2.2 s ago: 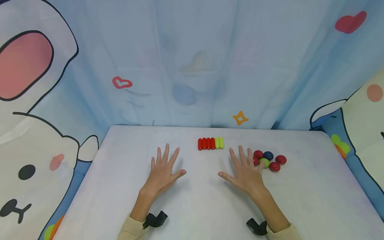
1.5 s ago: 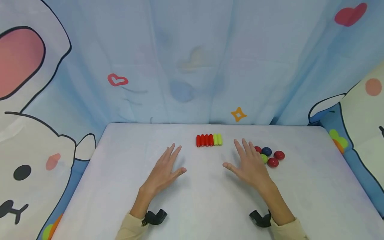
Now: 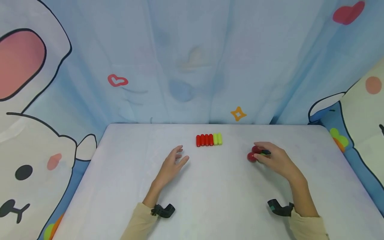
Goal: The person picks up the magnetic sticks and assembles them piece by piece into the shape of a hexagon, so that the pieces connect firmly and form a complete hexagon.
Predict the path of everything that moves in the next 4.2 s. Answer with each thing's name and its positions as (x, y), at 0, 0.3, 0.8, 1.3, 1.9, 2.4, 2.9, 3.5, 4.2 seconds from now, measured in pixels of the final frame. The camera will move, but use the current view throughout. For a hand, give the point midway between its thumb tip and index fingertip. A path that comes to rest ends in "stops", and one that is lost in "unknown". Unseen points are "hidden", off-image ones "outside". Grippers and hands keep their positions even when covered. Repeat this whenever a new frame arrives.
red magnetic stick: (198, 141) (198, 141) (198, 141) (198, 141) (197, 140) (196, 139) (195, 141) (185, 145) (182, 143)
left hand: (197, 150) (201, 148) (206, 143) (210, 141) (209, 143) (208, 142) (204, 142) (194, 146) (192, 142)
right hand: (263, 149) (269, 148) (270, 149) (272, 150) (271, 152) (271, 155) (271, 158) (269, 160) (266, 161)

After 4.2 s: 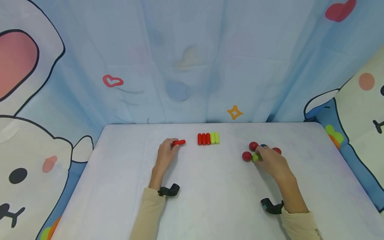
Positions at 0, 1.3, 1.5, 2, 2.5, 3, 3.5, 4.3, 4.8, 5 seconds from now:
red magnetic stick: (179, 143) (182, 149) (183, 151) (182, 152) (181, 152) (183, 154) (183, 156) stops
green magnetic ball: (256, 158) (228, 146) (222, 151) (217, 150) (212, 149) (211, 151) (206, 153) (200, 155) stops
left hand: (190, 142) (194, 147) (195, 150) (193, 151) (192, 150) (195, 152) (197, 155) stops
right hand: (263, 158) (238, 142) (233, 145) (229, 146) (224, 145) (224, 148) (219, 150) (212, 152) stops

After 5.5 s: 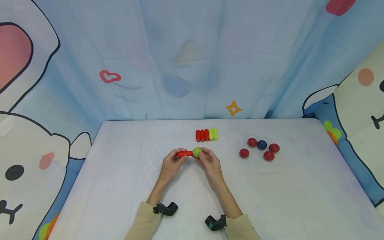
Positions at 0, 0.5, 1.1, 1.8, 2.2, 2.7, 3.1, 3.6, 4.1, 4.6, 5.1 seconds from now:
red magnetic stick: (185, 154) (185, 154) (184, 155) (180, 158) (180, 159) (180, 159) stops
green magnetic ball: (197, 153) (197, 152) (196, 153) (191, 153) (190, 154) (189, 154) (188, 155) (188, 156) (185, 154) stops

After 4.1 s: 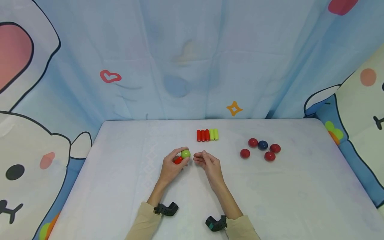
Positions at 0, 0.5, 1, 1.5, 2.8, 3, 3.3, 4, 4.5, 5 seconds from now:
yellow-green magnetic stick: (216, 134) (216, 134) (216, 134) (216, 134) (217, 134) (220, 137) (223, 140) (196, 147) (193, 149) (192, 149)
right hand: (209, 152) (209, 152) (210, 150) (224, 136) (225, 136) (228, 139) (233, 141) (209, 143) (205, 145) (203, 147)

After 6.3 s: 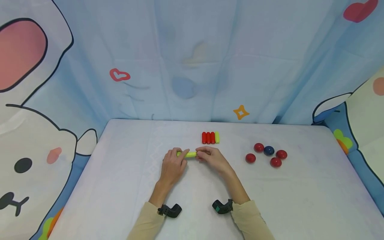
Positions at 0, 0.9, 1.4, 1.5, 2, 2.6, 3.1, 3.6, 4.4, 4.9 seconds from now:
red magnetic ball: (259, 148) (259, 148) (259, 148) (259, 148) (259, 148) (257, 146) (256, 146) (254, 145) (218, 141) (201, 148)
right hand: (207, 151) (223, 143) (242, 137) (246, 136) (262, 136) (264, 142) (263, 142) (261, 141) (228, 136) (212, 145)

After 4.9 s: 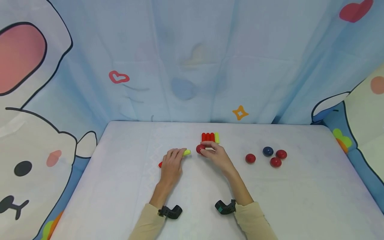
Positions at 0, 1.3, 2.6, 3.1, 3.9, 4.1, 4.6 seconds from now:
red magnetic stick: (163, 163) (159, 164) (156, 171) (154, 169) stops
red magnetic ball: (200, 149) (191, 155) (185, 152) (186, 155) (182, 154) (182, 155) (184, 156)
right hand: (211, 146) (203, 153) (229, 139) (228, 135) (226, 137) (226, 138) (230, 138)

